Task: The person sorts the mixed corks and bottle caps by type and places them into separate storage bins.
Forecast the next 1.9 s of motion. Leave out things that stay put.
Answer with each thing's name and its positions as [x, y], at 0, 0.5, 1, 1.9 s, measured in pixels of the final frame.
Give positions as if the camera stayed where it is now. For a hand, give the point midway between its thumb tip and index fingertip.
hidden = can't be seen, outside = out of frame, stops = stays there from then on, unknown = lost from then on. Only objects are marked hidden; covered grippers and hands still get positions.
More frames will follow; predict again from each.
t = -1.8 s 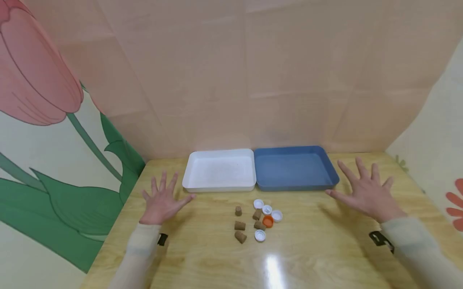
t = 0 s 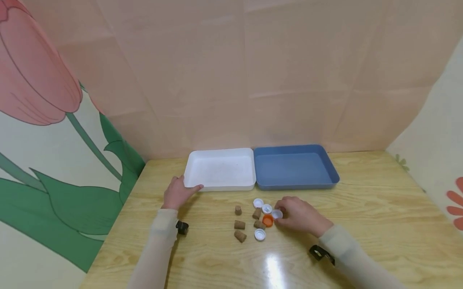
translucent white bottle cap: [277, 214] [281, 205] [286, 186] [292, 164]
right hand: [285, 217] [288, 206] [294, 188] [300, 164]

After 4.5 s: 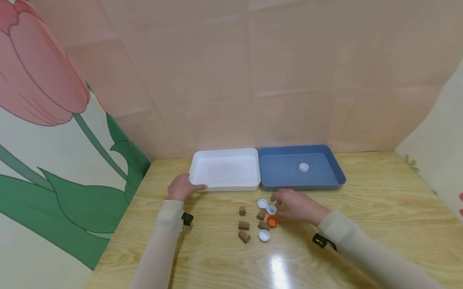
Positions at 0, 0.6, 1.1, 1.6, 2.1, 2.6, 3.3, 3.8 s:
small white bottle cap: [271, 210] [271, 210] [272, 211] [274, 204] [276, 191] [275, 178] [279, 166] [282, 163]
right hand: [283, 208] [279, 214] [279, 214] [281, 207] [284, 194] [281, 181] [286, 168] [290, 163]

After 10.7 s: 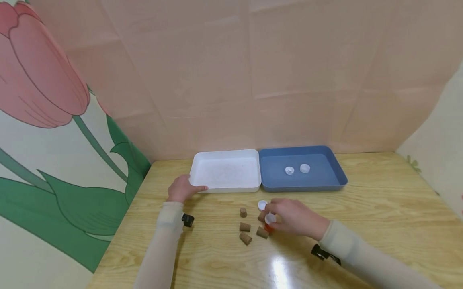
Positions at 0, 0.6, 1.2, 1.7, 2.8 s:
white bottle cap: [271, 218] [277, 203] [280, 183] [283, 171] [281, 162]
right hand: [275, 222] [283, 206] [286, 184] [289, 172] [289, 162]

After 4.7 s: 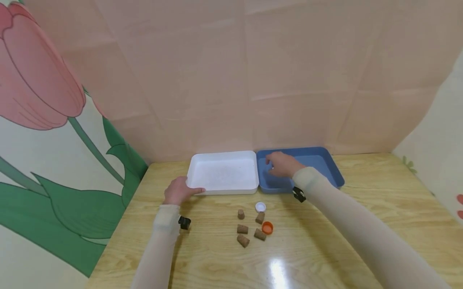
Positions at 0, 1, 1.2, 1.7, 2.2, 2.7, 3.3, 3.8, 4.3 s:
white bottle cap: [260, 207] [261, 207] [260, 207] [262, 207] [264, 208] [265, 208] [270, 202] [275, 193] [285, 184]
right hand: [276, 168] [269, 209] [269, 211] [270, 211] [272, 211] [275, 211] [278, 205] [283, 196] [292, 187]

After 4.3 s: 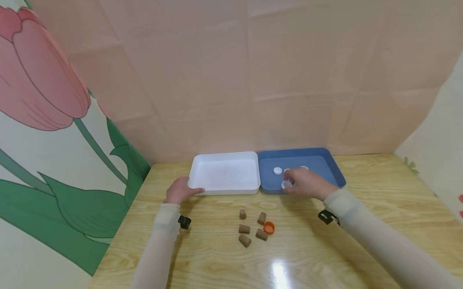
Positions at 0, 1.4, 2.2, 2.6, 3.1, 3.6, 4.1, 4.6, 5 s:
white bottle cap: [287, 185] [317, 165] stops
right hand: [293, 187] [325, 165] [324, 167] [324, 167] [323, 166] [316, 168] [299, 183] [286, 205] [280, 222]

